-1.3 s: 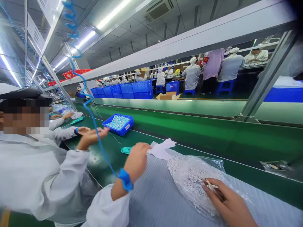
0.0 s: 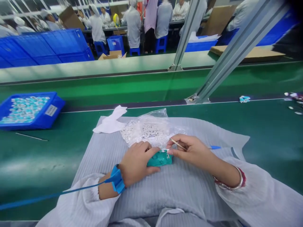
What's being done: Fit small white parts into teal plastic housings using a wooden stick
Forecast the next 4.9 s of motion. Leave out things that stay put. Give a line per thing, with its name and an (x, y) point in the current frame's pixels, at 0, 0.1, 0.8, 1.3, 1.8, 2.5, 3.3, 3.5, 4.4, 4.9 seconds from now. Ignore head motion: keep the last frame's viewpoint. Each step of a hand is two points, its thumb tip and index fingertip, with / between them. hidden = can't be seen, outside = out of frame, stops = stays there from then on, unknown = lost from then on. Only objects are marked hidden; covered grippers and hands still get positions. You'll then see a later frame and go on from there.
teal plastic housing: (158, 158) (159, 159) (172, 175) (175, 175) (174, 174) (174, 172) (176, 170) stops
wooden stick with green tip: (178, 144) (180, 146) (187, 191) (176, 206) (187, 192) (198, 206) (183, 180) stops
small white plastic part: (168, 153) (168, 155) (173, 183) (173, 182) (174, 183) (175, 178) (176, 176) stops
left hand: (159, 171)/(160, 151) (160, 174)/(160, 152) (170, 184)/(173, 167) (170, 184)/(174, 164) (171, 185)/(174, 164) (171, 183)/(168, 166) (175, 178)/(173, 166) (176, 177)/(172, 169) (172, 177)/(173, 171) (175, 177)/(173, 169)
right hand: (168, 149)/(167, 148) (171, 151)/(170, 150) (183, 187)/(178, 185) (181, 193)/(177, 198) (183, 184)/(182, 184) (187, 196)/(184, 185) (195, 196)/(182, 180) (194, 194)/(182, 180) (193, 194)/(182, 182) (191, 193)/(181, 182)

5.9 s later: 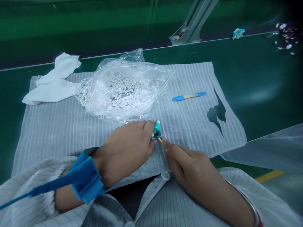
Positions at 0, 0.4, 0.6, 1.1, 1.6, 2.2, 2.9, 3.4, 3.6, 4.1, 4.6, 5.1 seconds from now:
teal plastic housing: (156, 132) (155, 133) (156, 132) (155, 133) (152, 137) (152, 137) hidden hidden hidden hidden hidden (146, 157)
wooden stick with green tip: (161, 141) (157, 146) (157, 146) (160, 147) (220, 120) (213, 125) (226, 123) (227, 131) (223, 130) (223, 131) (223, 132) (215, 128)
left hand: (155, 140)/(153, 135) (155, 151)/(152, 135) (154, 152)/(154, 134) (155, 151)/(153, 132) (155, 149)/(148, 134) (155, 148)/(148, 133) (159, 175)/(173, 148) (133, 187)/(176, 161) (128, 173)/(174, 159) unknown
right hand: (171, 155)/(160, 142) (166, 159)/(156, 150) (167, 159)/(156, 149) (170, 155)/(158, 150) (204, 131)/(208, 127) (198, 134)/(201, 134) (210, 130)/(210, 130) (206, 140)/(206, 137) (204, 140)/(203, 137) (203, 141)/(203, 137) (199, 142)/(199, 133) (194, 135)/(193, 135)

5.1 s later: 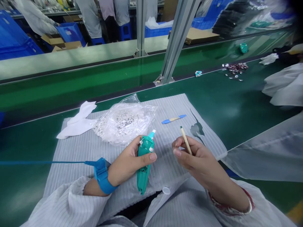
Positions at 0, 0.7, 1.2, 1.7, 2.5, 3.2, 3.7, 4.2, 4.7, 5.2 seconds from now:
teal plastic housing: (144, 163) (142, 155) (141, 153) (149, 152) (204, 101) (212, 91) stops
teal plastic housing: hidden hidden hidden hidden hidden hidden hidden outside (5, 161) (144, 172)
wooden stick with green tip: (186, 141) (177, 147) (184, 148) (205, 142) (217, 96) hidden hidden (130, 130) (135, 121) (180, 133)
small white plastic part: (151, 149) (145, 156) (144, 154) (153, 134) hidden hidden hidden hidden hidden hidden
small white plastic part: hidden hidden hidden hidden hidden hidden hidden hidden (126, 124) (167, 140)
left hand: (157, 154)/(153, 148) (152, 157)/(147, 139) (152, 154)/(147, 136) (166, 135)/(153, 123) (198, 170)/(201, 146) (190, 163)/(199, 153) (177, 163)/(181, 147) (149, 156)/(161, 141) (24, 156)/(13, 150) (138, 155)/(147, 153)
right hand: (174, 147)/(176, 148) (165, 159)/(171, 154) (174, 160)/(178, 157) (198, 152)/(195, 152) (215, 100)/(217, 107) (156, 120)/(156, 127) (125, 127)/(126, 128) (130, 129)/(127, 132) (126, 127)/(127, 129) (164, 141)/(165, 139)

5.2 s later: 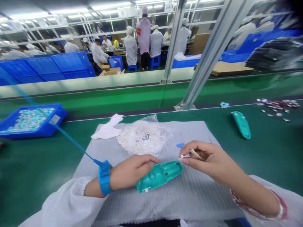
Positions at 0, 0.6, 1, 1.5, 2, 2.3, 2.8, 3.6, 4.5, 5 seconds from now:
teal plastic housing: (160, 176) (167, 159) (167, 158) (165, 160) (165, 161) (162, 163) (157, 146) (152, 154) (162, 158) (162, 162)
wooden stick with green tip: (196, 154) (190, 171) (185, 176) (177, 184) (175, 181) (173, 199) (153, 209) (194, 166) (184, 177) (194, 178)
small white plastic part: (182, 157) (176, 170) (172, 171) (167, 175) (166, 173) (152, 185) (150, 190) (181, 165) (166, 167) (172, 164)
left hand: (154, 164)/(162, 166) (173, 178)/(175, 175) (167, 172)/(170, 174) (162, 177)/(166, 176) (163, 178)/(164, 171) (160, 171)/(159, 161) (153, 163)/(149, 138) (151, 154)/(156, 145) (164, 176)/(166, 180) (164, 177)/(166, 167)
right hand: (179, 158)/(181, 157) (180, 171)/(182, 177) (177, 177)/(175, 173) (178, 177)/(165, 176) (176, 176)/(165, 174) (177, 189)/(169, 194) (168, 198)/(160, 204) (186, 170)/(185, 176) (176, 181)/(170, 177) (184, 174)/(173, 173)

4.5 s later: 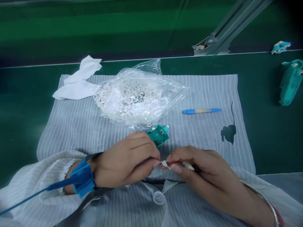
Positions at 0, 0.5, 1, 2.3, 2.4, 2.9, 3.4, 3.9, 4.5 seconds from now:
teal plastic housing: (157, 136) (156, 140) (161, 145) (168, 140) (168, 140) (160, 149) stops
wooden stick with green tip: (189, 166) (211, 179) (168, 165) (164, 164) (164, 164) (180, 158) (167, 156) stops
small white plastic part: (165, 164) (180, 167) (159, 152) hidden hidden (159, 157) (160, 156) stops
left hand: (158, 163)/(160, 166) (157, 158)/(160, 144) (154, 159)/(167, 139) (150, 158)/(169, 144) (150, 158)/(170, 145) (156, 163)/(158, 149) (160, 159)/(161, 144) (161, 158)/(159, 149) (160, 158)/(158, 150)
right hand: (174, 166)/(167, 165) (188, 161)/(174, 164) (175, 155)/(165, 154) (172, 155)/(165, 156) (172, 155)/(164, 156) (187, 167)/(174, 153) (185, 173)/(169, 160) (183, 174)/(167, 163) (182, 174)/(167, 163)

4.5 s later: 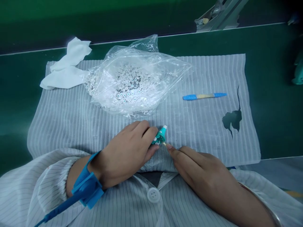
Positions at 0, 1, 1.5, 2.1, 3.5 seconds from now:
teal plastic housing: (159, 137) (158, 138) (158, 137) (111, 163) outside
wooden stick with green tip: (165, 144) (159, 150) (157, 149) (191, 163) (297, 59)
small white plastic part: (158, 144) (157, 144) (156, 144) (121, 124) hidden
left hand: (157, 147)/(156, 139) (148, 146)/(159, 139) (146, 147)/(159, 138) (145, 127)/(142, 129) (94, 92)/(104, 88)
right hand: (180, 162)/(165, 152) (175, 167)/(159, 156) (169, 162)/(158, 159) (201, 176)/(183, 160) (253, 75)/(219, 77)

